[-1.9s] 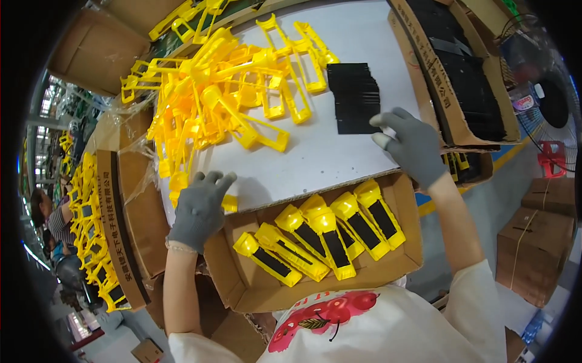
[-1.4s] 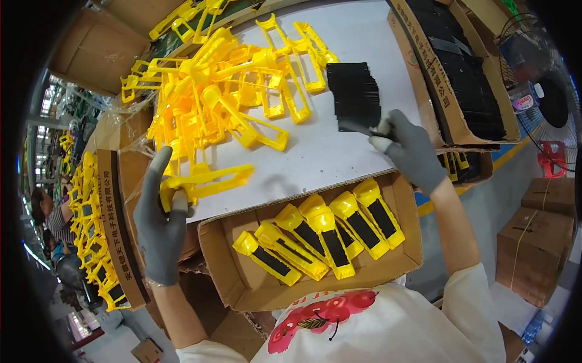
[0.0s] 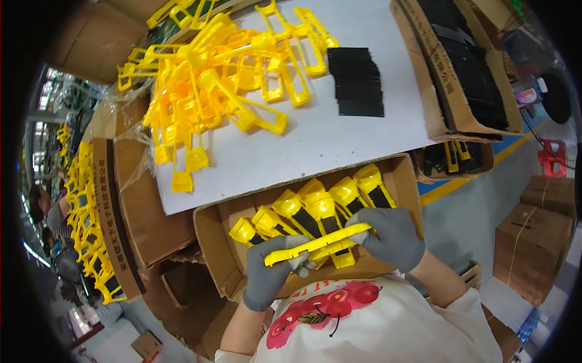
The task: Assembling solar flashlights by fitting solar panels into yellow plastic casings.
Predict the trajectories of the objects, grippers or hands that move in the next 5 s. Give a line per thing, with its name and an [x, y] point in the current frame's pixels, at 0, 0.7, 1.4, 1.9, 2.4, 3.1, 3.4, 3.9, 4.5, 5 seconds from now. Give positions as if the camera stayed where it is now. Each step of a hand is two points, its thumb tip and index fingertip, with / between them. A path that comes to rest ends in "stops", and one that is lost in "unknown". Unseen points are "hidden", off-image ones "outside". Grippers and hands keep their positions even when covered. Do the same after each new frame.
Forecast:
yellow plastic casing: [318, 245] [223, 264] [235, 240] [235, 240] [235, 240] [235, 240] [235, 240] hidden hidden hidden
yellow plastic casing: [182, 163] [182, 163] [167, 165] [284, 194] [312, 211] [321, 234] [304, 257] [232, 236] stops
yellow plastic casing: [195, 143] [195, 143] [195, 143] [195, 143] [195, 143] [195, 143] [195, 143] [195, 143] [171, 155] [268, 197]
black solar panel: [296, 235] [249, 265] [244, 253] hidden hidden hidden hidden hidden hidden hidden
black solar panel: hidden hidden hidden [357, 203] [328, 218] [328, 233] [295, 242] [253, 251] stops
black solar panel: hidden hidden [342, 113] [353, 107] [353, 107] [353, 107] [353, 107] [353, 107] [347, 110] [352, 119]
left hand: [302, 252]/[305, 238] [230, 259]/[226, 247] [164, 182]/[162, 174] [254, 223]/[256, 205] [289, 232]/[292, 215] [302, 248]/[304, 233] [286, 258]/[286, 249] [201, 193]/[192, 185] [169, 171]/[166, 159] [242, 221]/[244, 204]
right hand: [350, 235]/[353, 224] [329, 253]/[332, 215] [351, 116]/[356, 102] [363, 179]/[359, 169] [347, 214]/[346, 198] [348, 222]/[356, 194] [336, 256]/[340, 240] [367, 167]/[371, 148] [351, 117]/[358, 101] [370, 111]/[370, 104]

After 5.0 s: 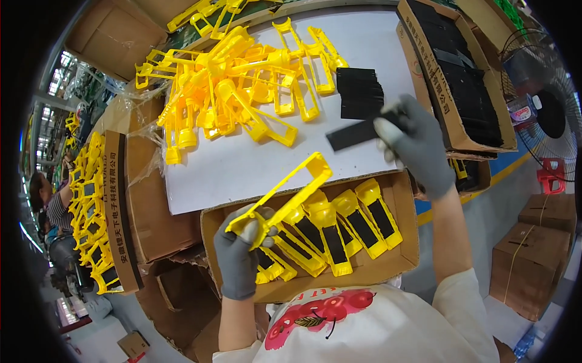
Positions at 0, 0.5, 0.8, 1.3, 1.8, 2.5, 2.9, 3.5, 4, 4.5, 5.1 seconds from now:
yellow plastic casing: [280, 198] [315, 215] [317, 215] [339, 247] [260, 229] stops
yellow plastic casing: [256, 113] [256, 113] [256, 113] [256, 113] [256, 113] [245, 142] [260, 139] [311, 182] [330, 200] [345, 228] [358, 209]
black solar panel: [359, 133] [328, 217] [329, 218] [297, 231] [264, 244] stops
black solar panel: hidden hidden hidden hidden hidden [359, 123] [378, 121] [328, 201] [333, 211] [339, 233] [338, 237]
left hand: [251, 221]/[254, 206] [291, 236]/[294, 219] [302, 238]/[301, 222] [323, 250]/[320, 234] [218, 120]/[226, 91] [224, 141]/[238, 124] [234, 145]/[238, 133] [281, 210]/[284, 188] [302, 223]/[305, 205] [315, 243]/[317, 227] [345, 225]/[341, 197]
right hand: [375, 127]/[375, 122] [348, 212]/[344, 200] [343, 221]/[352, 200] [359, 253]/[368, 249] [382, 238]/[401, 227] [375, 126]/[378, 116] [383, 133]/[394, 130] [354, 199]/[352, 196] [346, 209]/[356, 201] [359, 233]/[378, 206] [389, 186]/[392, 176]

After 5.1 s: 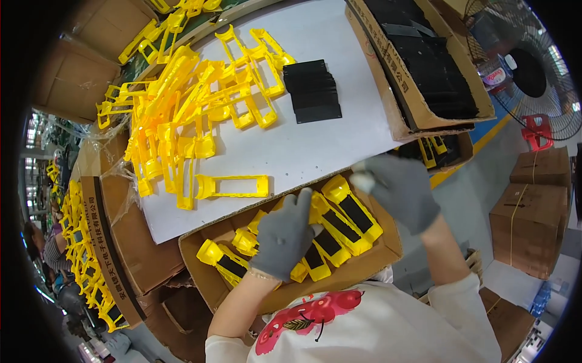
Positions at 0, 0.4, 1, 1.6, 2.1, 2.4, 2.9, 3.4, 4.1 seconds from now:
yellow plastic casing: [318, 218] [306, 239] stops
yellow plastic casing: [232, 187] [233, 189] [266, 195] [300, 214] [315, 250] [324, 252] [323, 227] stops
yellow plastic casing: [185, 174] [185, 174] [185, 174] [185, 174] [185, 174] [185, 174] [189, 178] [192, 181] [269, 208]
black solar panel: hidden [305, 112] [324, 192] [311, 221] [322, 244] [327, 254] [333, 237] stops
black solar panel: hidden hidden [320, 113] [320, 113] [320, 113] [320, 113] [320, 113] [307, 121] [292, 212]
left hand: [320, 228]/[310, 200] [203, 192]/[206, 174] [243, 225]/[244, 204] [283, 237]/[285, 219] [302, 251]/[303, 242] [310, 251]/[307, 244] [233, 193]/[231, 171] [186, 162]/[193, 141] [257, 231]/[262, 212]
right hand: [357, 183]/[359, 171] [317, 120]/[315, 104] [352, 186]/[351, 175] [320, 222]/[327, 207] [341, 248]/[349, 239] [342, 260]/[355, 251] [358, 187]/[367, 168] [314, 125]/[314, 112] [313, 209]/[309, 198]

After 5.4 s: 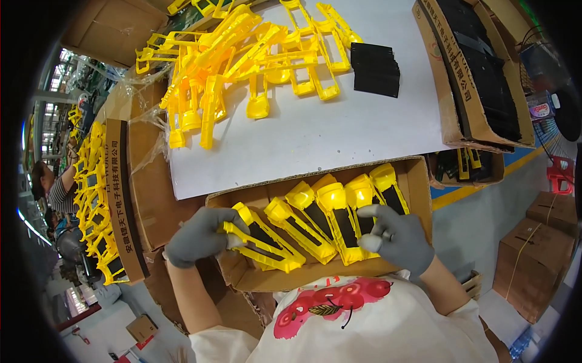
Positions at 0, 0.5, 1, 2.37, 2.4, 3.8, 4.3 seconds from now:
yellow plastic casing: [262, 245] [262, 231] stops
yellow plastic casing: [211, 112] [211, 112] [215, 119] [334, 198] [335, 198] [364, 224] [364, 224]
yellow plastic casing: [282, 62] [282, 62] [282, 62] [282, 62] [282, 62] [275, 65] [238, 90]
black solar panel: hidden hidden [360, 91] [342, 204] [343, 204] [363, 229] [363, 229]
black solar panel: hidden hidden hidden hidden hidden [372, 97] [390, 109]
left hand: [248, 245]/[251, 234] [197, 110]/[213, 76] [206, 106]/[218, 76] [320, 217]/[321, 200] [321, 218]/[321, 201] [258, 75]/[247, 68] [229, 89]/[225, 86]
right hand: [360, 247]/[362, 217] [392, 134]/[394, 121] [368, 97]/[370, 83] [352, 206]/[363, 191] [353, 207]/[367, 190] [387, 103]/[389, 95] [381, 104]/[387, 89]

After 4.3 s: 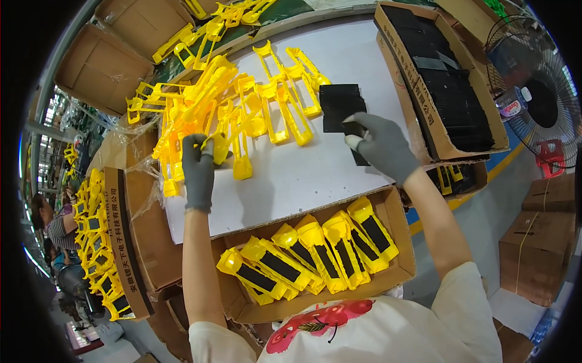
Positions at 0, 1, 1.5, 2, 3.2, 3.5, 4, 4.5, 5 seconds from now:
yellow plastic casing: [221, 143] [311, 218] [310, 232] [307, 282] [274, 264] hidden hidden hidden hidden
yellow plastic casing: [240, 152] [240, 152] [240, 152] [240, 152] [231, 166] [297, 216] [306, 226] [313, 227] [319, 254]
black solar panel: [356, 145] [325, 221] [321, 232] hidden [282, 269] hidden hidden hidden hidden
black solar panel: hidden hidden hidden hidden [352, 155] [327, 234] [326, 227] [321, 233] [324, 253]
left hand: [213, 142]/[210, 139] [286, 237]/[290, 223] [299, 246]/[300, 234] [287, 283]/[290, 275] [219, 184]/[218, 176] [274, 237]/[276, 222] [284, 247]/[288, 231] [293, 247]/[297, 232] [301, 266]/[304, 253]
right hand: [348, 143]/[352, 127] [337, 221]/[341, 210] [337, 232]/[357, 203] [334, 286]/[340, 268] [351, 152]/[347, 139] [335, 208]/[337, 203] [340, 225]/[339, 211] [337, 228]/[337, 217] [345, 247]/[352, 217]

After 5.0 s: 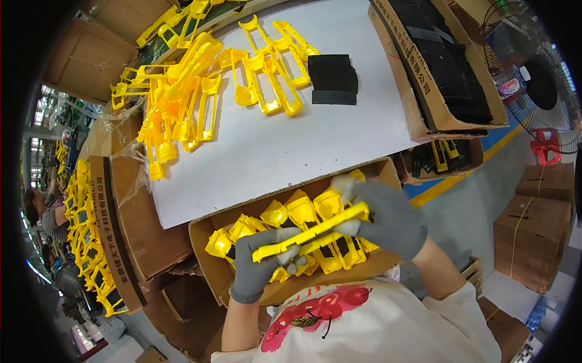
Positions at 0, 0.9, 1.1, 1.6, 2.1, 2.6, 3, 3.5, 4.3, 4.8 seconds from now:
yellow plastic casing: [311, 233] [294, 237] [294, 237] [294, 237] hidden hidden hidden hidden hidden hidden
yellow plastic casing: [261, 84] [261, 84] [260, 88] [259, 147] [270, 169] [299, 189] [299, 199] [291, 184] [306, 192] [311, 201]
yellow plastic casing: [242, 81] [244, 95] [244, 98] [241, 145] [247, 132] stops
black solar panel: [316, 232] [301, 243] [301, 243] hidden hidden hidden hidden hidden hidden hidden
black solar panel: [334, 97] [334, 97] [331, 98] [335, 125] [301, 164] [308, 194] [315, 198] [334, 207] [336, 208] [323, 206]
left hand: [292, 247]/[296, 233] [244, 94]/[241, 71] [250, 77]/[252, 50] [245, 135]/[245, 107] [244, 193]/[250, 182] [281, 214]/[286, 200] [290, 216]/[293, 200] [283, 210]/[282, 192] [284, 216]/[288, 198] [287, 221]/[293, 204]
right hand: [340, 225]/[347, 191] [359, 122]/[361, 112] [347, 105]/[345, 94] [326, 116]/[327, 110] [329, 172]/[324, 158] [321, 190]/[327, 178] [334, 192]/[351, 168] [347, 204]/[351, 197] [352, 205]/[352, 202] [339, 203]/[343, 194]

